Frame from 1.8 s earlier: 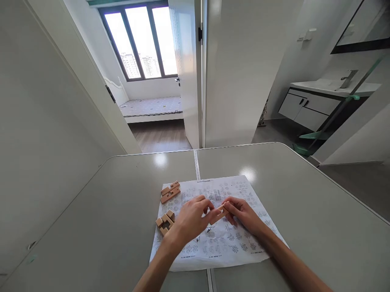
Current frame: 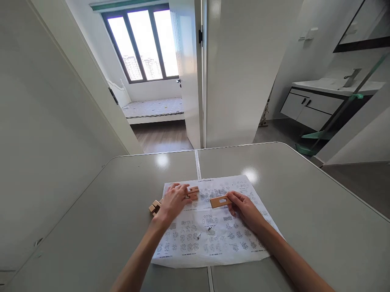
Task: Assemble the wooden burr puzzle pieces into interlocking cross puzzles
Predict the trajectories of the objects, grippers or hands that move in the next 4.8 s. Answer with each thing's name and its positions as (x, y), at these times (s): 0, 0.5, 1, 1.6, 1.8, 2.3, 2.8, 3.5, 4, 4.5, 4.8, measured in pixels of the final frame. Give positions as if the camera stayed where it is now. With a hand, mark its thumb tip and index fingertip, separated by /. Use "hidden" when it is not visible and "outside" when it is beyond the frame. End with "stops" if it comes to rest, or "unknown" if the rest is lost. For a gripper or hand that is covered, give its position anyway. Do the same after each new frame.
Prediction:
flat wooden piece with oval slot: (220, 201) (221, 195) (223, 189) (220, 188) (219, 189) stops
flat notched wooden piece: (191, 190) (204, 202) (211, 198) (212, 194) (211, 194) (210, 194) (210, 194) stops
flat notched wooden piece: (191, 198) (206, 213) stops
left hand: (191, 199)/(190, 188) (200, 206)/(198, 206) (201, 197)/(204, 203) (205, 197)/(209, 199) (204, 197)/(208, 199) (204, 198)/(207, 201) stops
right hand: (229, 192)/(227, 202) (229, 192)/(229, 200) (226, 194)/(219, 190) (224, 197)/(219, 186) (222, 198)/(218, 187) (222, 199)/(219, 186) (221, 200)/(219, 187) (221, 200)/(220, 185) (221, 201)/(220, 187) stops

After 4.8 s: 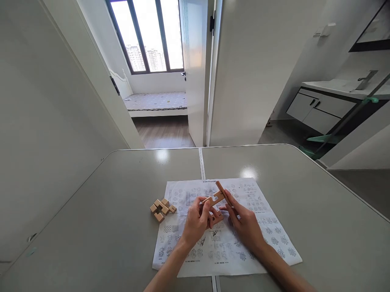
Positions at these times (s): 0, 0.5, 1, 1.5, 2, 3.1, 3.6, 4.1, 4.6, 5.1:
flat wooden piece with oval slot: (224, 193) (224, 193) (224, 194) (223, 194) (216, 198) (214, 200) (214, 201) (210, 198) (204, 194) (215, 202)
flat notched wooden piece: (214, 199) (215, 200) (215, 199) (215, 200) (218, 197) (221, 199) (221, 200) (213, 194) (207, 189) (220, 199)
flat notched wooden piece: (216, 220) (216, 220) (216, 220) (216, 220) (216, 220) (216, 220) (216, 220) (213, 221) (214, 221) (236, 189)
left hand: (211, 200)/(212, 205) (211, 200)/(212, 205) (212, 200)/(215, 204) (212, 201)/(215, 204) (214, 201)/(216, 205) (214, 203)/(214, 211) (215, 202)/(214, 212) (208, 199)/(210, 207) (202, 196)/(204, 203) (212, 205)/(213, 206)
right hand: (228, 207)/(225, 189) (230, 207)/(225, 190) (231, 208)/(226, 190) (230, 209)/(224, 191) (223, 213)/(217, 196) (224, 216)/(217, 202) (223, 215)/(216, 202) (218, 220)/(217, 210) (217, 226)/(216, 218) (244, 191)/(241, 192)

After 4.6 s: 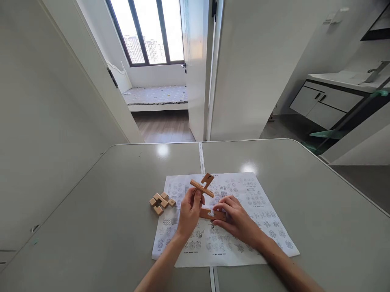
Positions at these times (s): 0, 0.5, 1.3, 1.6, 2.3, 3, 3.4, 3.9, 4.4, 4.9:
flat wooden piece with oval slot: (202, 188) (213, 197) (232, 214) (233, 220) (235, 222) (231, 224) (232, 226) (229, 227) (229, 225) (239, 185)
flat notched wooden piece: (205, 183) (218, 193) (235, 222) (238, 225) (240, 227) (238, 223) (239, 224) (237, 224) (236, 222) (236, 183)
flat notched wooden piece: (212, 215) (234, 184) (235, 206) (233, 205) (235, 207) (233, 214) (234, 216) (233, 217) (232, 214) (240, 186)
left hand: (200, 190)/(202, 197) (210, 199)/(211, 200) (220, 216)/(227, 214) (220, 217)/(230, 216) (220, 219)/(230, 219) (223, 218)/(228, 215) (222, 217)/(227, 217) (222, 217)/(224, 216) (222, 211)/(223, 215) (214, 200)/(217, 201)
right hand: (214, 220)/(214, 212) (242, 185)/(239, 187) (236, 198)/(232, 205) (233, 200)/(229, 203) (232, 203)/(229, 204) (228, 202)/(224, 206) (229, 204)/(224, 210) (226, 208)/(223, 213) (230, 207)/(230, 214) (248, 187)/(249, 191)

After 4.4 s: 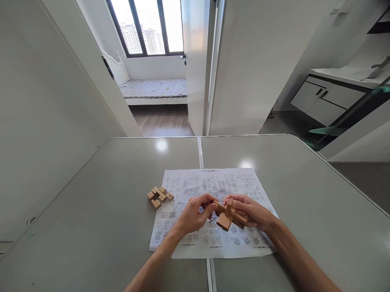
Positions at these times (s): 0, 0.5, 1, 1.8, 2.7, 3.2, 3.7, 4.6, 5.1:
flat wooden piece with oval slot: (225, 218) (236, 180) (254, 175) stops
flat notched wooden piece: (232, 215) (234, 177) (252, 178) stops
flat notched wooden piece: (229, 208) (238, 180) (256, 177) stops
light notched wooden block: (154, 200) (154, 200) (154, 200) (154, 200) hidden hidden (194, 203) (201, 200) (203, 196)
light notched wooden block: (159, 194) (159, 194) (159, 194) (159, 194) (159, 194) (161, 197) (197, 202) (213, 207) (213, 207)
light notched wooden block: (166, 194) (166, 194) (166, 194) (166, 194) (166, 194) (165, 193) (202, 199) (219, 205) (230, 193)
left hand: (219, 205)/(219, 209) (211, 194)/(215, 195) (214, 197)/(215, 199) (215, 199)/(216, 201) (176, 196)/(161, 183) (172, 197)/(160, 185) (208, 212)/(199, 189) (210, 214)/(203, 191) (209, 212)/(206, 189)
right hand: (227, 201)/(226, 208) (246, 181)/(247, 186) (257, 178)/(259, 178) (259, 176)/(259, 178) (228, 190)/(228, 193) (227, 191)/(226, 195) (226, 191)/(226, 195) (220, 218)/(216, 191) (224, 203)/(229, 183)

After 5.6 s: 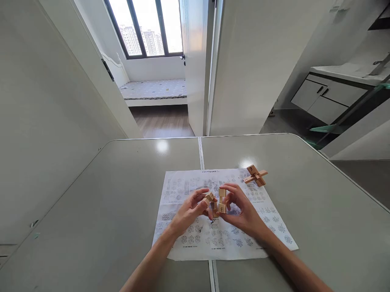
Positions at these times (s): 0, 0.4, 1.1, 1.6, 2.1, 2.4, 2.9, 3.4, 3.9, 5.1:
light notched wooden block: (209, 200) (212, 201) (212, 208) (212, 207) (219, 208) (219, 208) (219, 209) (221, 209) (220, 208) (212, 208)
light notched wooden block: (222, 201) (219, 206) (218, 209) (218, 208) (218, 208) (219, 208) (219, 209) (221, 210) (219, 209) (216, 212)
left hand: (207, 201)/(212, 191) (213, 206)/(215, 194) (221, 220)/(211, 191) (218, 211)/(212, 195) (215, 202)/(224, 198) (215, 202)/(223, 198) (216, 205)/(223, 200) (216, 203)/(225, 202) (221, 209)/(223, 202) (217, 206)/(220, 203)
right hand: (220, 212)/(220, 189) (218, 214)/(216, 192) (219, 216)/(213, 200) (220, 215)/(214, 196) (220, 214)/(216, 194) (220, 214)/(218, 194) (221, 215)/(218, 197) (220, 217)/(221, 198) (219, 215)/(218, 198) (222, 202)/(226, 212)

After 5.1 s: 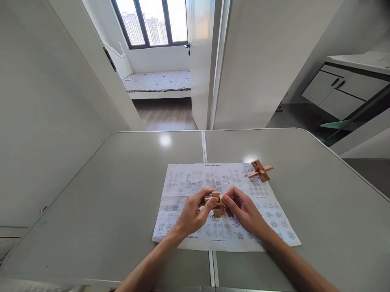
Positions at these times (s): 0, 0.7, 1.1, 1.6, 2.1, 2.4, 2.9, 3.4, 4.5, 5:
light notched wooden block: (213, 201) (217, 203) (218, 205) (220, 195) (218, 195) (219, 197) (220, 200) (219, 202) (215, 194) (199, 181)
light notched wooden block: (229, 212) hidden hidden hidden hidden hidden hidden hidden hidden (218, 201)
light notched wooden block: (217, 205) (216, 208) (217, 210) (222, 203) (220, 201) (219, 203) (217, 205) (216, 206) (215, 199) (200, 185)
left hand: (218, 199)/(221, 196) (215, 193)/(216, 200) (214, 195)/(215, 201) (229, 217)/(220, 189) (225, 216)/(218, 189) (213, 195)/(220, 190) (212, 195)/(220, 192) (211, 196)/(219, 194) (224, 210)/(216, 190) (211, 192)/(198, 176)
right hand: (223, 196)/(228, 206) (222, 194)/(228, 205) (223, 194)/(229, 206) (228, 188)/(228, 200) (228, 193)/(225, 194) (227, 197)/(225, 196) (226, 203)/(227, 202) (225, 203)/(228, 205) (228, 191)/(224, 197) (215, 213)/(213, 187)

